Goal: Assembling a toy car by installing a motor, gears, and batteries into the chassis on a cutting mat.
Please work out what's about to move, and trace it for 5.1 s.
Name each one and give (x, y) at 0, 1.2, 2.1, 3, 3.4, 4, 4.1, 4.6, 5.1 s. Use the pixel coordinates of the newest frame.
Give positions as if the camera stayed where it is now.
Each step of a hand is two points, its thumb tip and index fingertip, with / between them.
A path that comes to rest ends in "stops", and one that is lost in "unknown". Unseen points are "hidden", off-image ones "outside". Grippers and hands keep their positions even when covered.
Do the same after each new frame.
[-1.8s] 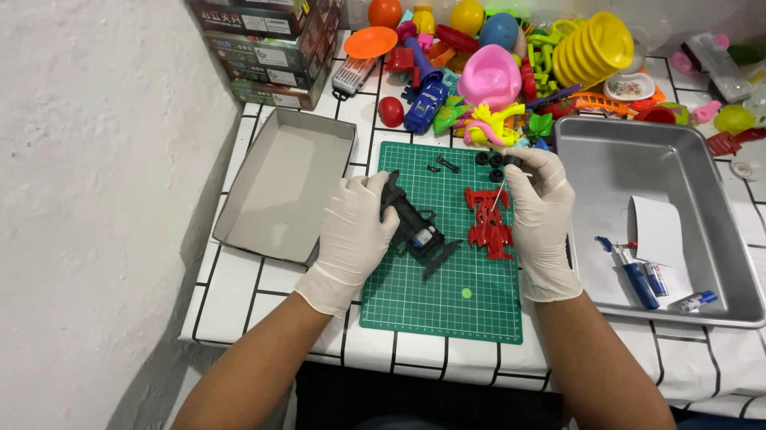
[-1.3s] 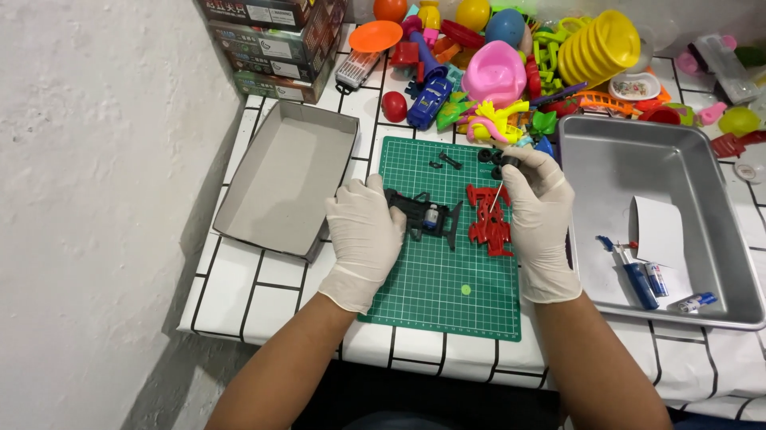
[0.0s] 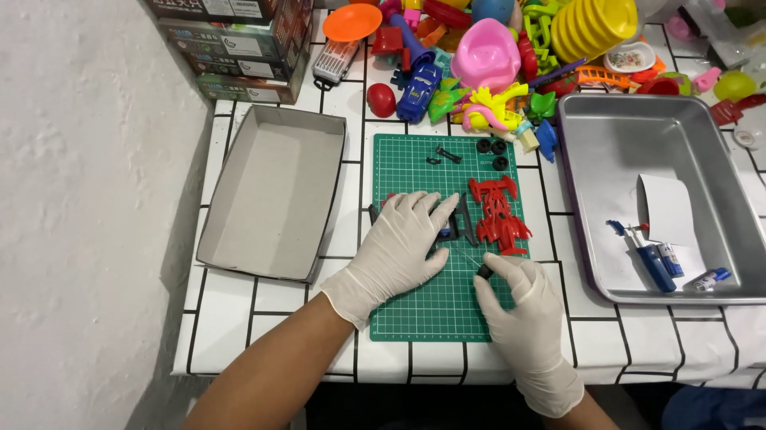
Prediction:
black wheel with metal axle: (485, 271) (453, 267) (464, 265) (456, 264) (457, 257) (459, 255) (459, 255) (461, 253) (467, 245)
small green gear: hidden hidden (467, 254) hidden hidden hidden hidden hidden (447, 201)
left hand: (447, 249)/(454, 195) (446, 251)/(452, 199) (476, 254)/(475, 251) (448, 207)/(445, 214) (448, 204)/(444, 211) (448, 205)/(441, 212) (447, 204)/(441, 213) (446, 204)/(441, 214) (443, 198)/(449, 199)
right hand: (478, 277)/(487, 258) (456, 277)/(465, 254) (465, 258)/(469, 248) (455, 272)/(459, 260) (459, 264)/(459, 250) (463, 261)/(459, 249) (462, 260)/(459, 249) (464, 259)/(462, 246) (470, 246)/(469, 230)

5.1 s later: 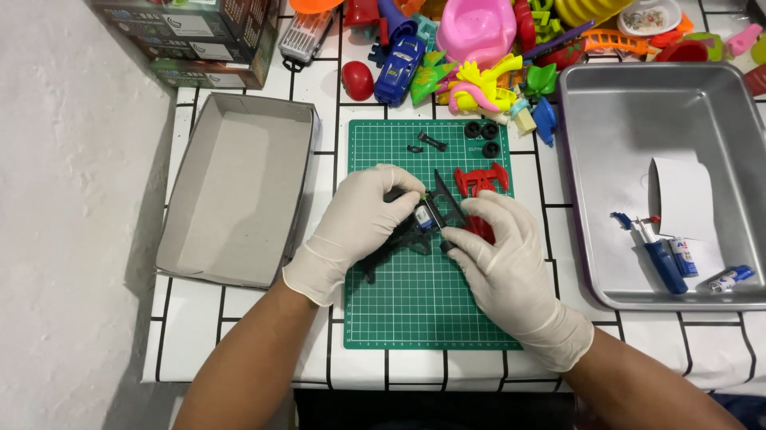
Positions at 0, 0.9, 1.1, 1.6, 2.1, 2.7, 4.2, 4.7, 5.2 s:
black toy car chassis: (405, 227) (426, 207) (414, 184) (422, 196) (425, 202) (426, 208) (447, 160) (442, 224) (440, 190)
black wheel with metal axle: (446, 245) (480, 183) (462, 161) (467, 161) (469, 164) (462, 174) (416, 117) (401, 227) hidden
small green gear: (427, 195) hidden hidden hidden hidden hidden (410, 171) (434, 261) (432, 229)
left hand: (417, 194)/(425, 194) (413, 180)/(411, 154) (396, 163)/(395, 142) (398, 172)/(404, 150) (401, 172)/(410, 152) (406, 178)/(415, 156) (341, 150)/(391, 148) (418, 198)/(445, 199) (416, 197)/(432, 167)
right hand: (450, 246)/(448, 229) (476, 192)/(483, 157) (457, 165)/(461, 131) (465, 169)/(473, 137) (471, 176)/(476, 143) (458, 184)/(463, 151) (486, 157)/(509, 109) (472, 180)/(475, 135) (463, 119)/(461, 117)

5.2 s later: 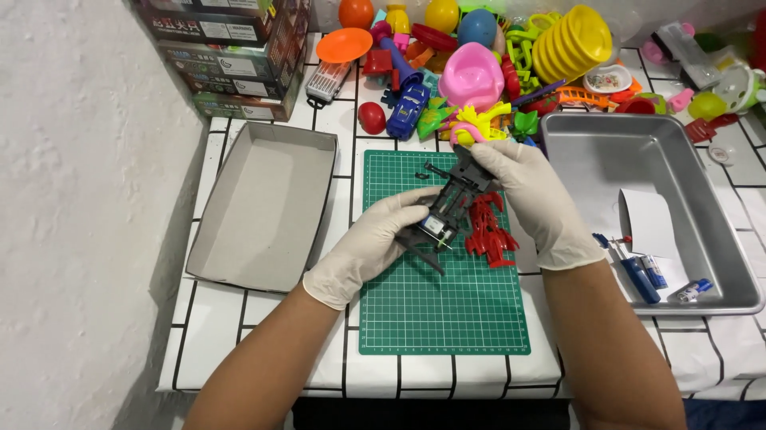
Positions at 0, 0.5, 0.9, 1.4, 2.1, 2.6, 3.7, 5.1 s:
black toy car chassis: (449, 208) (413, 178) (407, 181) (395, 177) (391, 174) (391, 175) (397, 179) (398, 190)
small green gear: (442, 241) (431, 207) (427, 212) (422, 208) (419, 205) (417, 205) (419, 210) (426, 212)
black toy wheel: hidden (487, 178) (488, 176) (437, 196) (434, 198) (431, 198) (430, 209) (435, 210)
left hand: (428, 213)/(440, 189) (407, 194)/(410, 164) (405, 191)/(404, 159) (405, 185)/(400, 157) (404, 185)/(394, 159) (406, 183)/(396, 156) (408, 188)/(408, 166) (405, 180)/(405, 175)
right hand: (470, 148)/(466, 148) (490, 173)/(494, 169) (483, 184)/(489, 176) (432, 208)/(435, 185) (439, 201)/(428, 183) (436, 200)/(423, 184) (433, 210)/(426, 194) (447, 206)/(435, 186)

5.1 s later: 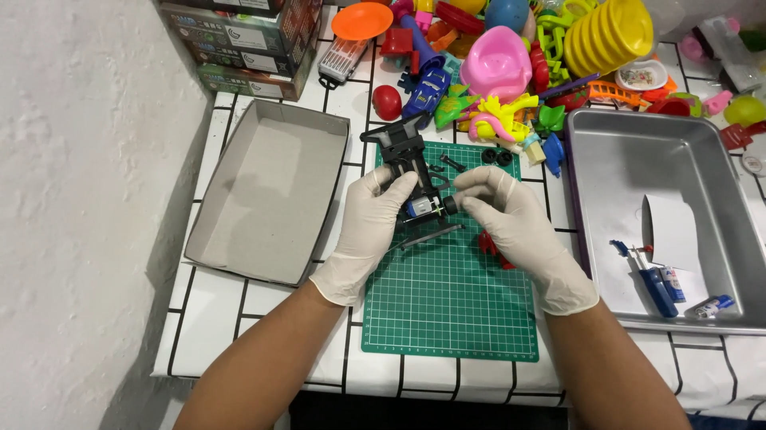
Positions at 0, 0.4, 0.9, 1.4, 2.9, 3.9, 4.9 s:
black toy car chassis: (413, 183) (413, 183) (421, 189) (442, 201) (446, 217) (451, 229) (446, 220)
black wheel with metal axle: hidden hidden (402, 229) (417, 237) (417, 249) (421, 259) (416, 248)
small green gear: (442, 208) (441, 208) (449, 214) (463, 232) (456, 254) (459, 267) (456, 255)
black toy wheel: (450, 205) (450, 206) (457, 213) (473, 232) (467, 256) (469, 271) (466, 258)
blue and white AA battery: (671, 283) (671, 283) (671, 283) (668, 277) (500, 191) (481, 195) (486, 193)
left hand: (421, 173)/(421, 167) (424, 173)/(424, 167) (430, 179)/(430, 172) (439, 190)/(451, 185) (443, 198)/(454, 175) (448, 202)/(460, 192) (439, 194)/(451, 182)
right hand: (463, 203)/(452, 180) (462, 201)/(453, 180) (536, 191)/(536, 187) (666, 276)/(677, 276) (483, 195)/(473, 172) (466, 210)/(458, 176) (473, 192)/(473, 172)

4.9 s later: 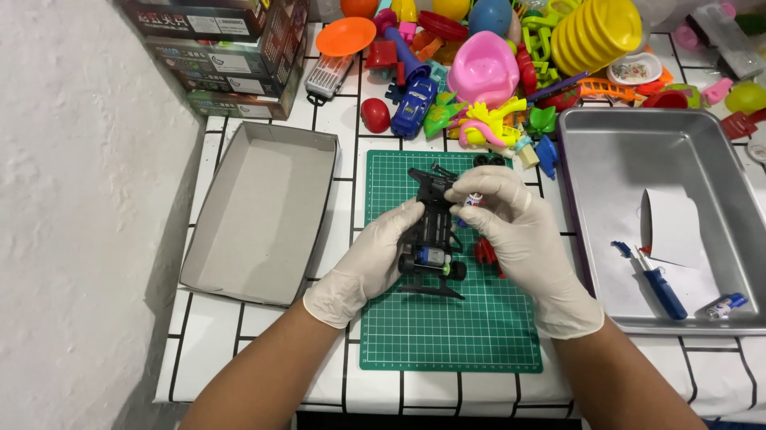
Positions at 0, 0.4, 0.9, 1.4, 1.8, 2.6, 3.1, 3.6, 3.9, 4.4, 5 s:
black toy car chassis: (434, 233) (433, 230) (427, 224) (426, 223) (428, 223) (428, 220) (429, 220) (427, 218) (425, 215) (442, 224) (444, 228)
black wheel with metal axle: (406, 263) (407, 261) (402, 257) hidden hidden hidden hidden hidden hidden (424, 260) (423, 265)
small green gear: (446, 269) (447, 263) (444, 257) (442, 258) (440, 257) (441, 253) (439, 254) (441, 252) (438, 250) (471, 255) (470, 260)
black toy wheel: (457, 271) (458, 264) (456, 262) (453, 260) (451, 258) (452, 253) (450, 254) (451, 253) (463, 253) (481, 252) (479, 258)
blue and white AA battery: (469, 207) (449, 210) (423, 228) (425, 215) (423, 216) (423, 214) (426, 213) (421, 209) (420, 208) (436, 219) (438, 227)
blue and white AA battery: (725, 306) (725, 306) (725, 306) (725, 306) (725, 306) (725, 306) (725, 306) (725, 306) (725, 306) (724, 287) (723, 269)
left hand: (425, 208)/(439, 194) (422, 200)/(436, 184) (411, 200)/(425, 184) (413, 197)/(430, 181) (423, 206)/(429, 180) (416, 205)/(425, 183) (430, 211)/(443, 185) (430, 208)/(437, 179) (424, 206)/(431, 177) (444, 225)/(449, 201) (446, 235)/(453, 210)
right hand: (458, 205)/(456, 185) (445, 219)/(451, 194) (424, 246)/(417, 222) (426, 238)/(421, 214) (429, 240)/(424, 217) (427, 231)/(428, 209) (428, 232)/(428, 211) (451, 222)/(432, 215) (452, 230)/(428, 213) (644, 265)/(639, 263) (730, 285)/(730, 256)

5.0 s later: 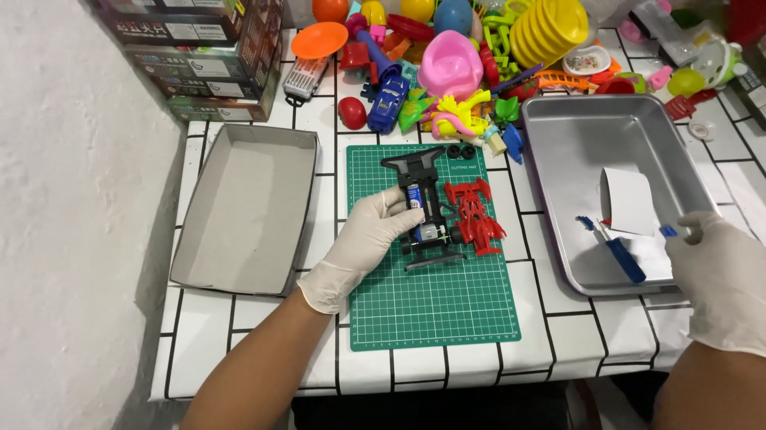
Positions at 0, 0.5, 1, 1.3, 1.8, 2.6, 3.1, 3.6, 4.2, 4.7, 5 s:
small green gear: (449, 236) (439, 226) (441, 233) (439, 234) (438, 230) (435, 227) (435, 227) hidden hidden hidden (437, 232)
black toy wheel: (457, 234) (445, 224) (450, 233) (449, 233) (447, 230) (443, 227) (443, 228) hidden hidden hidden (446, 230)
blue and white AA battery: (416, 203) (407, 194) (414, 198) (417, 200) (417, 200) (414, 198) (413, 198) (415, 198) (416, 194) (423, 199) (431, 196)
blue and white AA battery: (675, 232) (478, 169) (453, 179) (437, 189) (427, 196) (421, 193) (421, 193) (425, 196) (452, 208) (454, 206) (460, 199)
left hand: (426, 214)/(431, 192) (418, 203)/(422, 176) (430, 204)/(429, 176) (431, 207)/(429, 181) (433, 203)/(429, 174) (429, 202)/(427, 172) (430, 203)/(426, 171) (430, 203)/(427, 172) (426, 197)/(423, 172) (415, 194)/(415, 170) (407, 188)/(411, 169)
right hand: (681, 245)/(680, 220) (487, 174)/(467, 156) (451, 182)/(467, 150) (433, 191)/(448, 170) (424, 195)/(434, 180) (423, 195)/(438, 175) (422, 199)/(429, 172) (424, 198)/(427, 179) (414, 222)/(423, 201) (420, 215)/(424, 204) (438, 210)/(438, 213)

